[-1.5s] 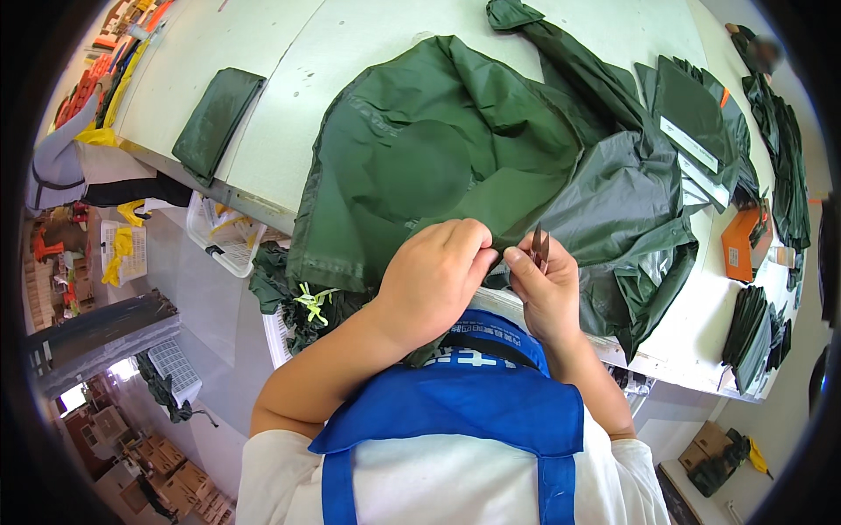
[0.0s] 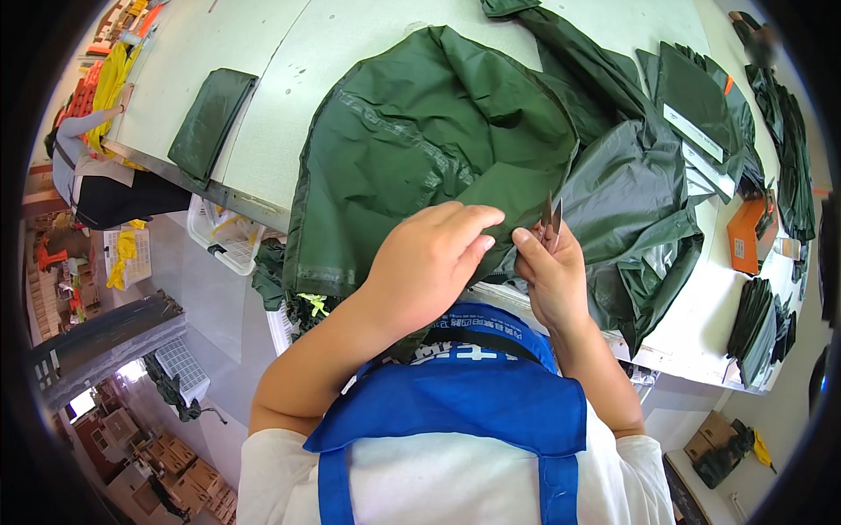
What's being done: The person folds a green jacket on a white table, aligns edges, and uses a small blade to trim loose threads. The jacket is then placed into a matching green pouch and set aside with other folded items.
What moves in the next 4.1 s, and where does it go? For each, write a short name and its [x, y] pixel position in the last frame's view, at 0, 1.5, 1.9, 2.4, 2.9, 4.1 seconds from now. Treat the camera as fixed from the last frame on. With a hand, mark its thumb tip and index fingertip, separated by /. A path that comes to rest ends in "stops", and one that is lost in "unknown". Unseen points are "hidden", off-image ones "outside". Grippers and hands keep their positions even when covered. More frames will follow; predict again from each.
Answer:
green rain jacket: [493, 177] [504, 181] [509, 178] [513, 180] [508, 180] [499, 181]
small metal thread snips: [551, 223] [561, 252] [581, 225] [555, 242] [542, 232] [517, 265]
left hand: [485, 243]/[482, 230] [512, 256]/[501, 257] [488, 228]/[482, 230] [499, 244]/[491, 244] [500, 250]/[493, 249] [476, 243]/[474, 241]
right hand: [517, 229]/[521, 227] [528, 257]/[537, 259] [550, 228]/[556, 226] [550, 258]/[571, 236] [550, 245]/[566, 239] [517, 274]/[532, 256]

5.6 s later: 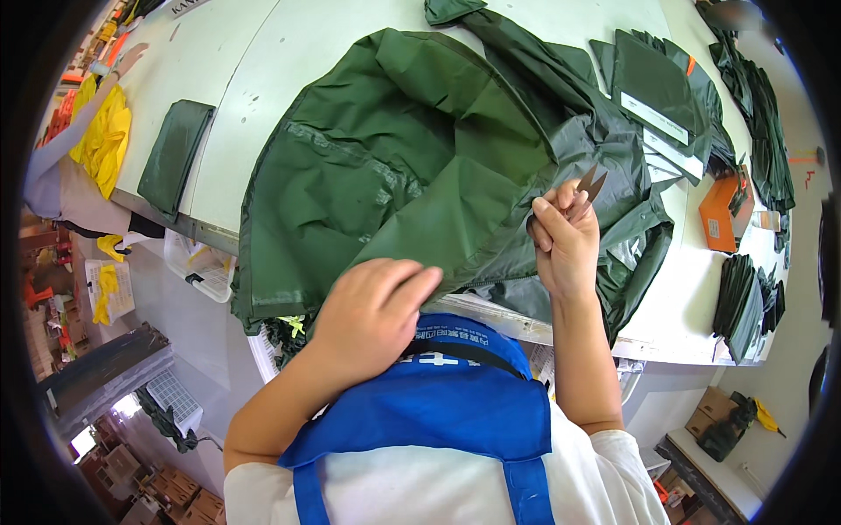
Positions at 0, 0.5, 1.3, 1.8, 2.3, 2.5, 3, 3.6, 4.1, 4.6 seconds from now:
green rain jacket: [447, 177] [451, 199] [465, 186] [471, 203] [483, 207] [476, 208] [475, 203] [476, 204] [468, 200] [485, 204]
small metal thread snips: [586, 193] [635, 228] [669, 256] stops
left hand: [412, 318]/[432, 273] [306, 327]/[315, 280] [226, 100]/[238, 130] [280, 154]/[268, 172] [310, 191]/[309, 174] [221, 36]/[244, 65] [196, 108]/[190, 122] [478, 261]/[484, 248] [468, 256]/[462, 249] [380, 236]/[388, 225]
right hand: [540, 203]/[562, 205] [676, 245]/[683, 251] [554, 260]/[568, 243] [503, 313]/[499, 302] [414, 236]/[420, 254] [551, 259]/[555, 276] [613, 320]/[609, 325] [574, 295]/[577, 283] [567, 291]/[562, 292] [632, 287]/[638, 287]

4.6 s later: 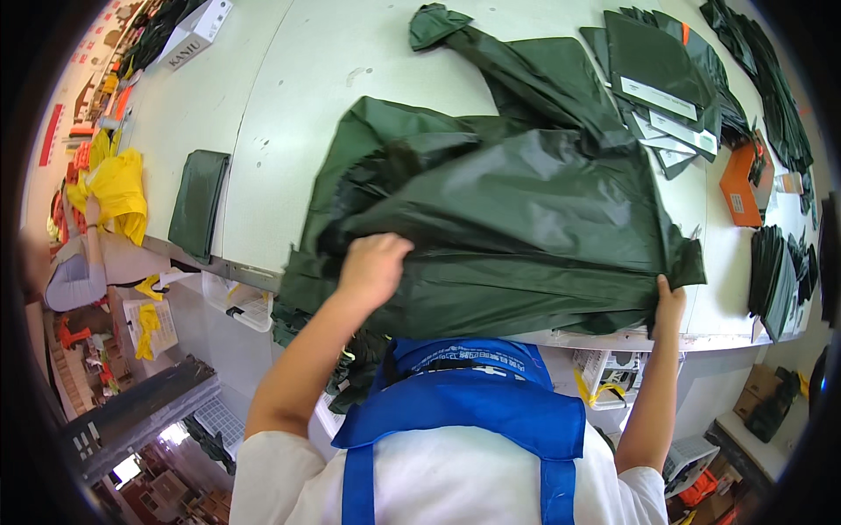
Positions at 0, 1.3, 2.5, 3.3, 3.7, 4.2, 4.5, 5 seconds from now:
green rain jacket: [499, 217] [439, 230] [453, 227] [485, 220] [441, 226] [452, 237] [472, 233] [467, 242]
left hand: [402, 261]/[407, 250] [313, 265]/[312, 256] [312, 274]/[308, 261] [367, 161]/[363, 161] [262, 275]/[270, 257] [274, 299]/[280, 284] [406, 301]/[413, 281] [447, 311]/[445, 314]
right hand: [658, 278]/[666, 277] [455, 254]/[459, 247] [451, 255]/[459, 252] [619, 122]/[628, 125] [704, 217]/[676, 209] [664, 293]/[670, 262] [674, 288]/[673, 270] [687, 249]/[701, 254]

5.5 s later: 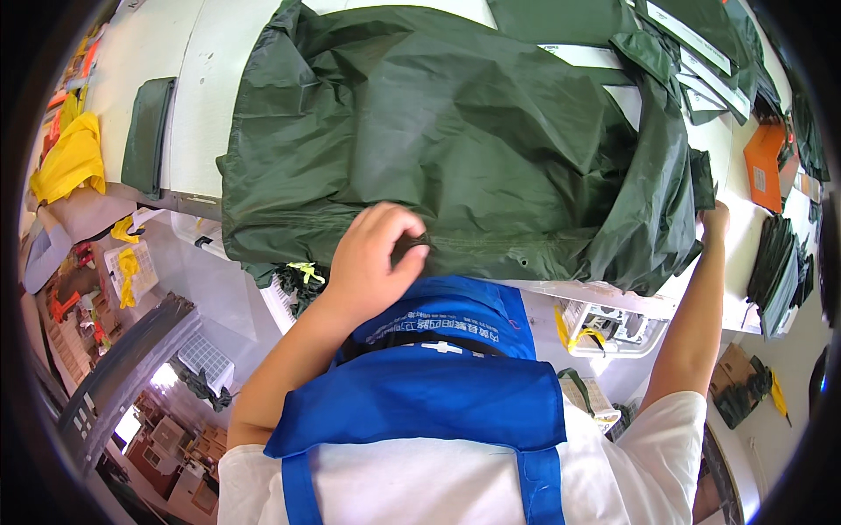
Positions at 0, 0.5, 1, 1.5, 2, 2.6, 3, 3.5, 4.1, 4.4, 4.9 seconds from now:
green rain jacket: [453, 151] [460, 150] [466, 149] [447, 147] [438, 149] [440, 150] [437, 150] [437, 150] [410, 148] [373, 138] outside
small metal thread snips: hidden [582, 255] [567, 258] [542, 217] [487, 237] [458, 234] [466, 224] hidden hidden hidden [706, 181]
left hand: [424, 255]/[428, 236] [537, 238]/[532, 235] [537, 246]/[532, 243] [421, 235]/[407, 215] [401, 219]/[402, 221] [391, 222]/[392, 223] [354, 219]/[355, 219] [199, 269]/[192, 265] [146, 203]/[149, 203] [49, 204]/[54, 183] unknown
right hand: [706, 203]/[709, 201] [591, 273]/[605, 240] [563, 272]/[577, 253] [526, 233]/[542, 205] [482, 252]/[484, 224] [458, 248]/[458, 224] [487, 235]/[490, 207] [718, 171]/[728, 179] [802, 278]/[795, 243] [797, 237]/[801, 210] unknown

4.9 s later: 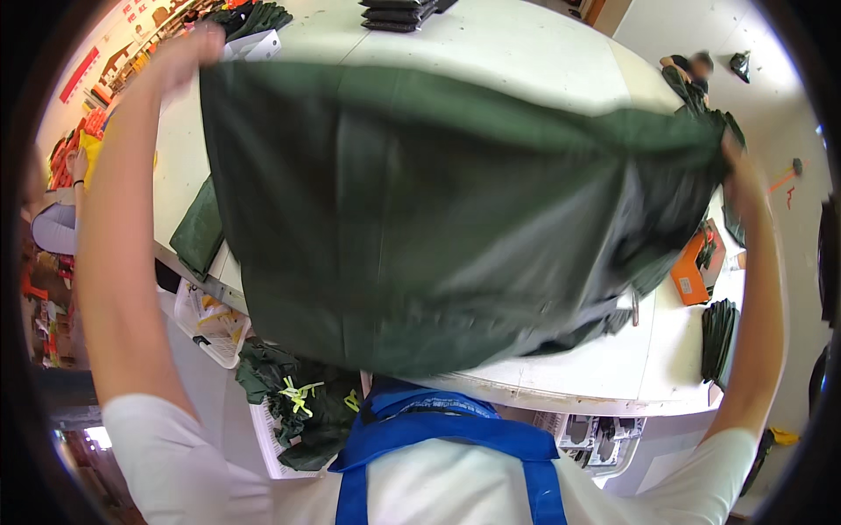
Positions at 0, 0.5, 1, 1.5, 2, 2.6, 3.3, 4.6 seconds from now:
green rain jacket: [440, 210] [544, 59] [466, 212] [459, 236] [467, 248] [452, 241] [433, 240] [487, 240]
left hand: [215, 34]/[213, 41] [129, 59]/[130, 49] [269, 255]/[268, 253] [418, 338]/[436, 319] [472, 379]/[480, 353] [433, 351]/[434, 343] [319, 231]/[322, 224] [495, 276]/[507, 272]
right hand: [751, 135]/[744, 138] [815, 234]/[813, 217] [577, 378]/[574, 372] [525, 453]/[523, 447] [589, 330]/[564, 314] [592, 292]/[593, 290] [416, 274]/[416, 263] [636, 303]/[634, 298]

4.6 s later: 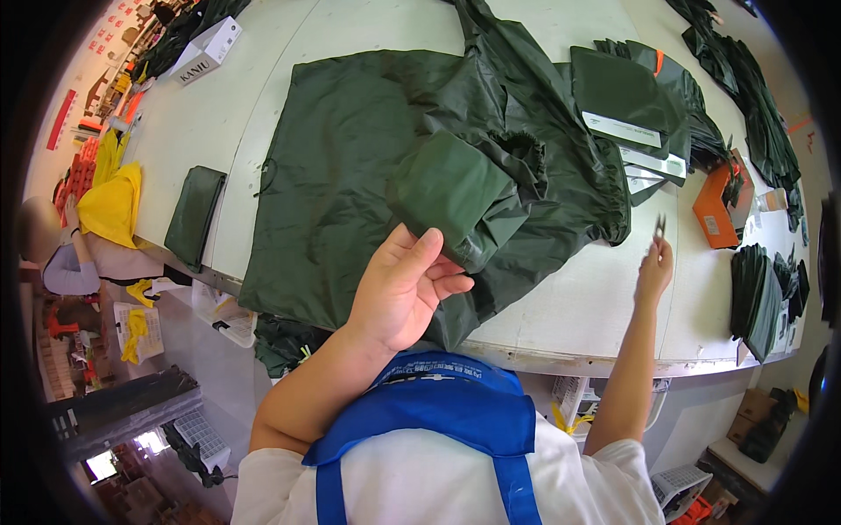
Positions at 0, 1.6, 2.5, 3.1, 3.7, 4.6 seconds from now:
green rain jacket: [434, 184] [420, 194] [324, 208] [381, 198] stops
small metal thread snips: [660, 235] [635, 281] stops
left hand: [425, 233]/[446, 224] [431, 327]/[437, 252] [309, 332]/[266, 278] [262, 286]/[266, 253] [286, 263]/[284, 251] [260, 254]/[255, 253]
right hand: [652, 244]/[649, 236] [472, 300]/[430, 249] [379, 272]/[374, 270] [433, 329]/[440, 293] [476, 257]/[499, 232] unknown

